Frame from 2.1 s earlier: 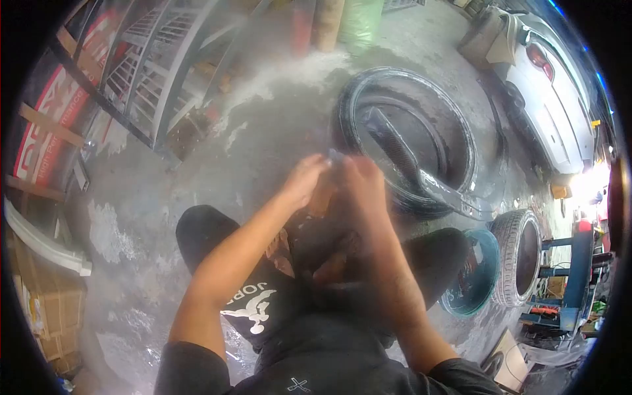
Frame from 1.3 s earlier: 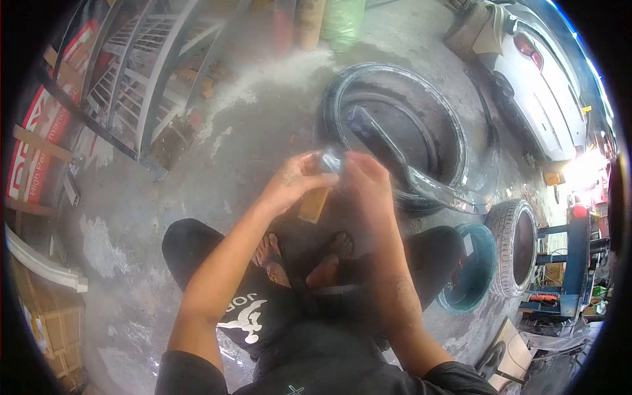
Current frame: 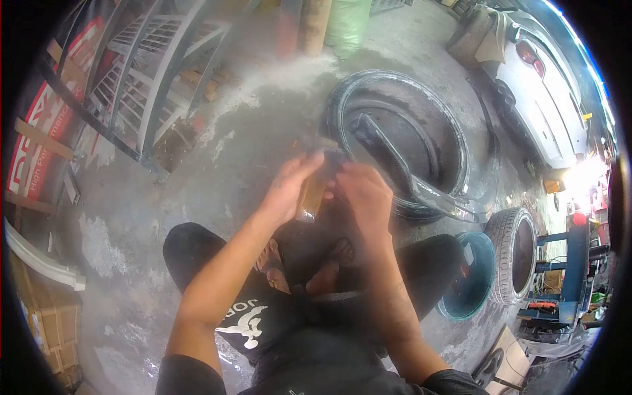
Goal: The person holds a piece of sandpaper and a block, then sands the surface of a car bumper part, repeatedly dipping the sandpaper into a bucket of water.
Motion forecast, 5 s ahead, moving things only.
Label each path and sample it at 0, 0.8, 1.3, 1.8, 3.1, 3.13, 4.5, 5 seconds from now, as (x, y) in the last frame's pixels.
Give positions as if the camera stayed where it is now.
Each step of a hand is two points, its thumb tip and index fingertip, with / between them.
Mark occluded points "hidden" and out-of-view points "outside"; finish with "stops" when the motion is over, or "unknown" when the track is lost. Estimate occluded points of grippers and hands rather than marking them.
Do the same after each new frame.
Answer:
brown sanding block: (312, 197) (318, 203) (315, 210) (314, 209) (316, 198) (316, 196) (329, 158) (332, 160)
dark gray sandpaper piece: (331, 163) (343, 172) (341, 185) (337, 175) hidden hidden (335, 145) (334, 144)
long black car bumper part: (411, 178) (411, 178) (411, 178) (411, 178) (411, 178) (411, 178) (394, 197) (391, 197)
left hand: (308, 147)/(328, 156) (333, 164)/(338, 170) (333, 167)/(338, 177) (325, 157)/(339, 174) (335, 167)/(334, 162) (338, 169)/(336, 163) (336, 154)/(323, 147) (338, 154)/(327, 148)
right hand: (344, 182)/(340, 173) (361, 175)/(357, 169) (363, 190)/(361, 185) (354, 174)/(356, 161) (456, 273)/(450, 274) (462, 272)/(456, 272) (343, 140)/(345, 146) (340, 138)/(343, 143)

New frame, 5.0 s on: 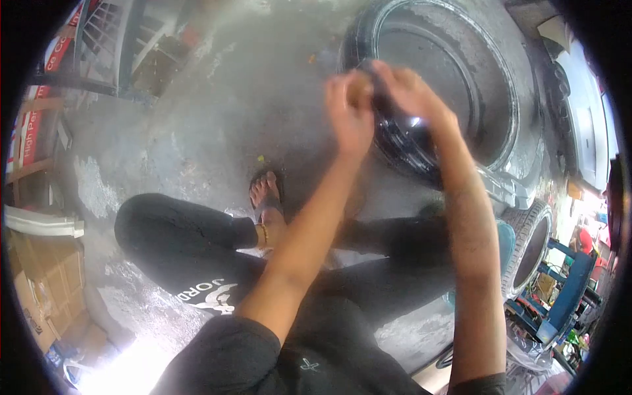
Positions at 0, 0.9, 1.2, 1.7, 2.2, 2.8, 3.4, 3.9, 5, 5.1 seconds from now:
brown sanding block: (358, 91) (355, 81) (347, 72) (356, 80) (357, 83) (352, 79) (352, 92) (349, 90) (354, 82) (355, 79)
left hand: (369, 84)/(353, 72) (365, 75)/(352, 64) (360, 74)/(347, 61) (368, 78)/(357, 66) (364, 82)/(356, 68) (362, 78)/(350, 68) (363, 86)/(353, 73) (361, 80)/(352, 67) (361, 79)/(349, 66) (366, 77)/(355, 63)
right hand: (375, 62)/(378, 69) (381, 72)/(368, 62) (372, 76)/(375, 74) (378, 68)/(369, 59) (373, 62)/(387, 73) (384, 67)/(378, 53) (373, 61)/(389, 72) (373, 62)/(386, 78) (395, 109)/(391, 69) (399, 112)/(394, 70)

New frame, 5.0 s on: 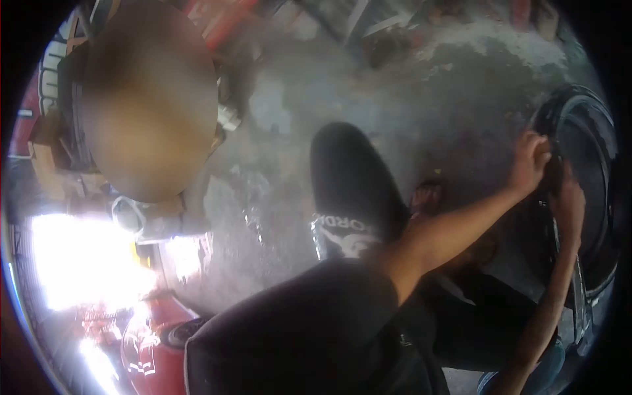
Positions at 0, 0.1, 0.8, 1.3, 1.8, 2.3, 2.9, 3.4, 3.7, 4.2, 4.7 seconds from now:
brown sanding block: (541, 151) (543, 149) (542, 164) (532, 127) (546, 141) (549, 150) (542, 154) (543, 157) (536, 155) (542, 160) (540, 146)
left hand: (546, 152)/(543, 136) (550, 151)/(547, 136) (551, 167)/(549, 152) (542, 131)/(534, 118) (554, 145)/(553, 131) (558, 150)/(555, 137) (551, 156)/(545, 139) (551, 156)/(546, 145) (548, 151)/(537, 139) (553, 151)/(547, 142) (549, 145)/(540, 134)
right hand: (556, 191)/(566, 156) (558, 194)/(567, 158) (559, 194)/(569, 171) (556, 195)/(568, 165) (557, 191)/(568, 161) (555, 195)/(565, 165) (556, 192)/(567, 162) (556, 190)/(567, 158) (555, 192)/(567, 161) stops

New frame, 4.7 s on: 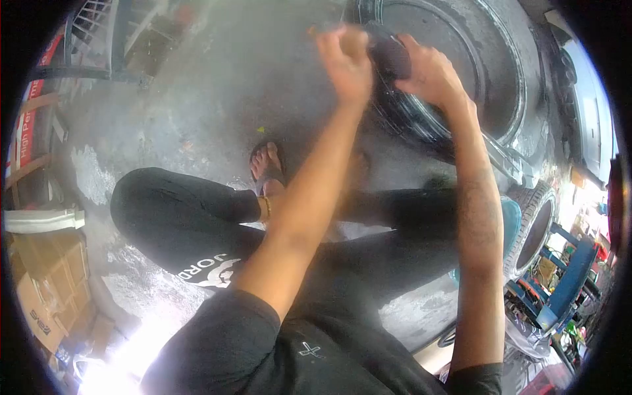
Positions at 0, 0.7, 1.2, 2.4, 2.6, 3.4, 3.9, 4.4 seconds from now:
brown sanding block: (353, 42) (347, 32) (365, 50) (357, 39) (361, 37) (336, 31) (355, 33) (359, 32)
left hand: (365, 35)/(347, 29) (362, 31)/(346, 24) (374, 49)/(367, 33) (368, 43)/(359, 31) (372, 30)/(362, 20) (349, 20)/(331, 17) (372, 28)/(356, 17) (372, 33)/(358, 20)

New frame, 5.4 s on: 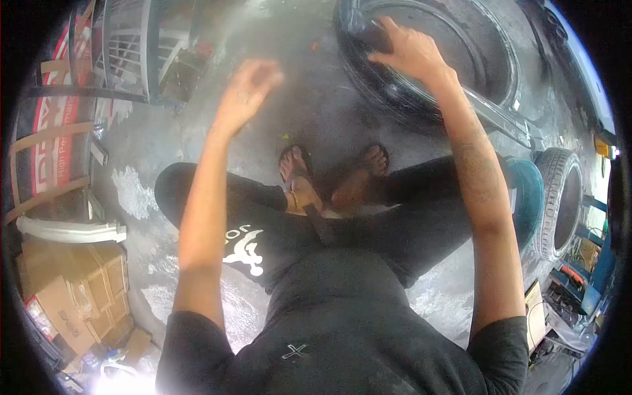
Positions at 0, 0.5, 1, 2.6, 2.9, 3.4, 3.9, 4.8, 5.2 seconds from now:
brown sanding block: (260, 75) (286, 140) (300, 135) hidden (345, 128) (335, 110) (341, 88) (351, 46) (320, 32)
dark gray sandpaper piece: hidden hidden hidden hidden (364, 94) (333, 81) (329, 65) (321, 35) hidden
left hand: (280, 72)/(270, 63) (292, 143)/(294, 130) (302, 137)/(300, 127) (316, 119)/(311, 110) (359, 87)/(362, 87) (320, 71)/(329, 71) (317, 40)/(317, 43) (360, 40)/(349, 35) (332, 25)/(322, 26)
right hand: (372, 54)/(379, 18) (473, 88)/(504, 52) (488, 217)/(491, 217) (499, 198)/(496, 194) (548, 142)/(538, 135) (381, 24)/(393, 22) (389, 70)/(386, 38) stops

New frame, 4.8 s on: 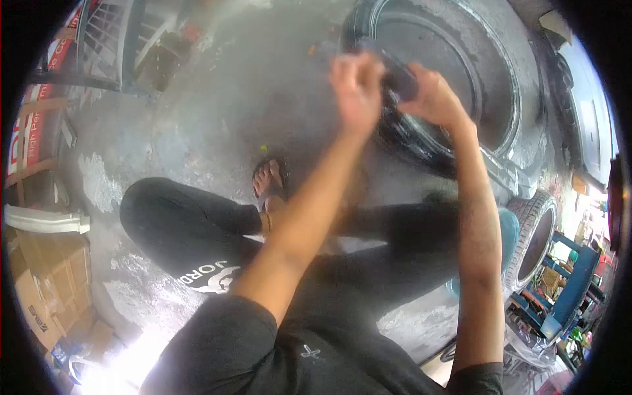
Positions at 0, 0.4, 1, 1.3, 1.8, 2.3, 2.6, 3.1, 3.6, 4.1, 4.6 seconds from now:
brown sanding block: (366, 72) (332, 44) (350, 58) (359, 67) (353, 68) (357, 70) (338, 62) (331, 32) (337, 45) (343, 61) (342, 62)
left hand: (379, 68)/(367, 58) (349, 40)/(335, 38) (367, 58)/(354, 52) (373, 67)/(362, 61) (363, 63)/(348, 52) (368, 55)/(355, 49) (358, 52)/(337, 44) (344, 29)/(332, 28) (350, 94)/(356, 53) (361, 54)/(347, 44) (360, 54)/(345, 45)

